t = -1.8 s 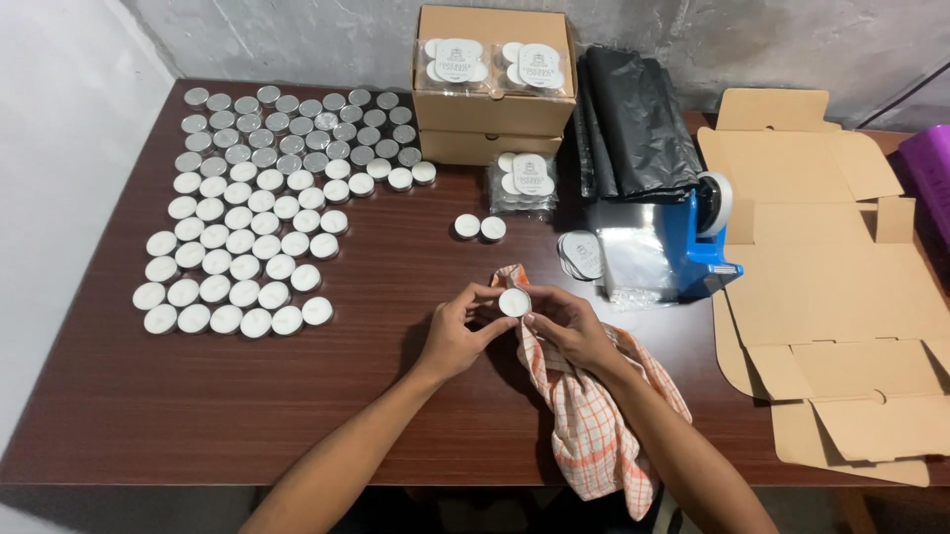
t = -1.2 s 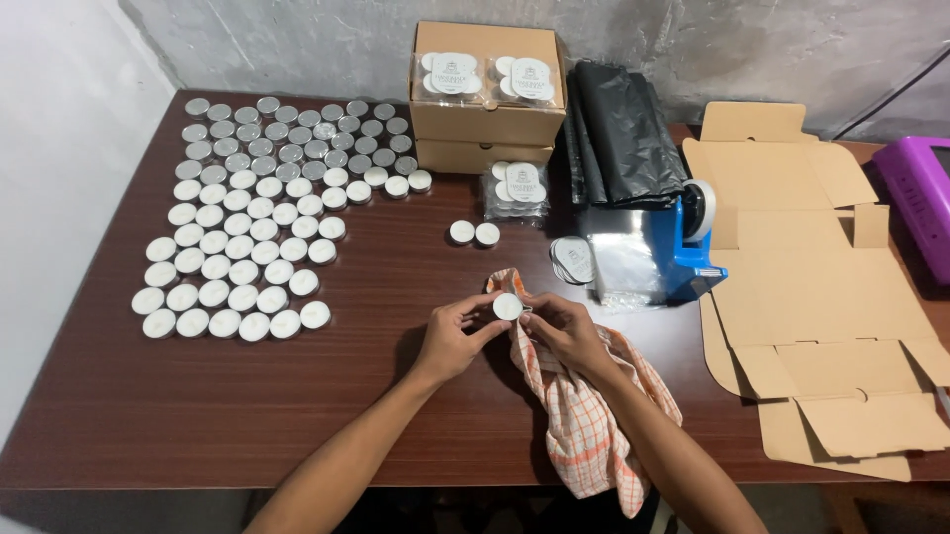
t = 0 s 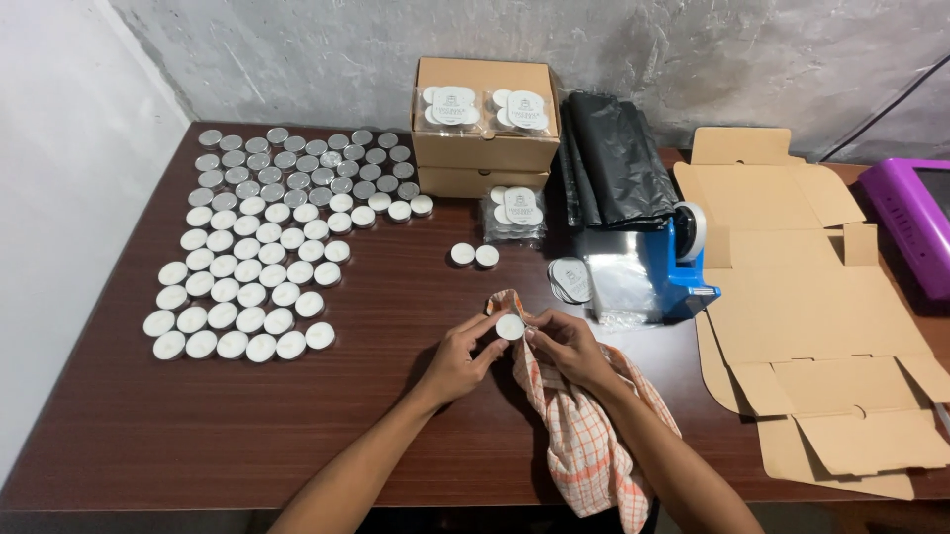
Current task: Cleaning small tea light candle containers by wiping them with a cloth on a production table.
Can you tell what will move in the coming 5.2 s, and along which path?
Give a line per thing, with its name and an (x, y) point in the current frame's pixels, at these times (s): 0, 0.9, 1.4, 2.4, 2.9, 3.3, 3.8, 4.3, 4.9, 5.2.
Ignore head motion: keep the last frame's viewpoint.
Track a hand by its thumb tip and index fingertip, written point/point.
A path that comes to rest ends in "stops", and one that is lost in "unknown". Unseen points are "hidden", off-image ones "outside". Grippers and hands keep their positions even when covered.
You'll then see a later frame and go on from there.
right hand: (527, 333)/(524, 327) (525, 336)/(520, 326) (521, 340)/(518, 325) (520, 334)/(514, 303) (517, 336)/(510, 313) (527, 332)/(520, 320) (520, 342)/(513, 318) (528, 333)/(523, 320) stops

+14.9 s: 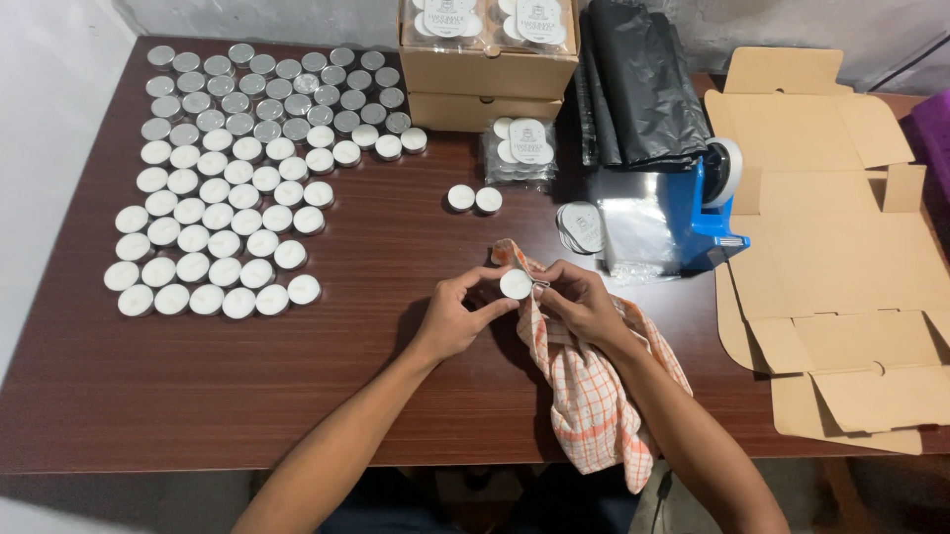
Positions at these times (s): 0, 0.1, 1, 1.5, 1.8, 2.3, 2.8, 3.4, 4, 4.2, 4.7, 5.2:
white tea light candle: (515, 283) (515, 282) (515, 281) (514, 282) (514, 282) (515, 281) (517, 280) (515, 279) (513, 273) (485, 244) (471, 221) (478, 219)
left hand: (516, 303)/(512, 267) (518, 302)/(512, 266) (518, 301)/(510, 268) (520, 301)/(509, 269) (519, 301)/(507, 268) (517, 301)/(510, 267) (521, 301)/(513, 266) (524, 298)/(512, 268) (520, 292)/(510, 259) (492, 263)/(476, 234) (479, 239)/(454, 211) (485, 239)/(450, 208)
right hand: (534, 290)/(531, 278) (532, 291)/(528, 277) (526, 300)/(521, 276) (531, 290)/(525, 278) (531, 290)/(525, 283) (526, 300)/(523, 272) (531, 294)/(517, 260) (528, 285)/(520, 260) (533, 278)/(530, 264) (537, 272)/(534, 259) (529, 280)/(524, 266) (527, 283)/(522, 269)

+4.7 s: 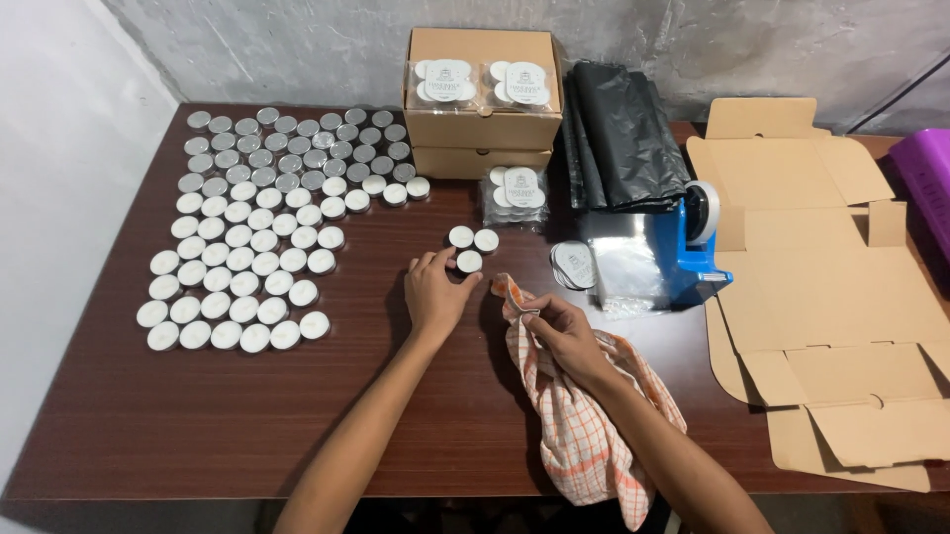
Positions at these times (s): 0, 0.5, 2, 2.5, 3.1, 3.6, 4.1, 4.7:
white tea light candle: (313, 325) (313, 325) (410, 314) (502, 313) (501, 322) stops
left hand: (476, 277)/(454, 252) (481, 277)/(449, 249) (417, 342)/(411, 306) (508, 333)/(498, 300) (506, 342)/(498, 310) stops
right hand: (521, 315)/(516, 303) (519, 318)/(514, 305) (520, 319)/(514, 300) (517, 321)/(510, 295) (522, 328)/(513, 312) (516, 340)/(510, 321) (514, 343)/(509, 321) (518, 334)/(510, 316)

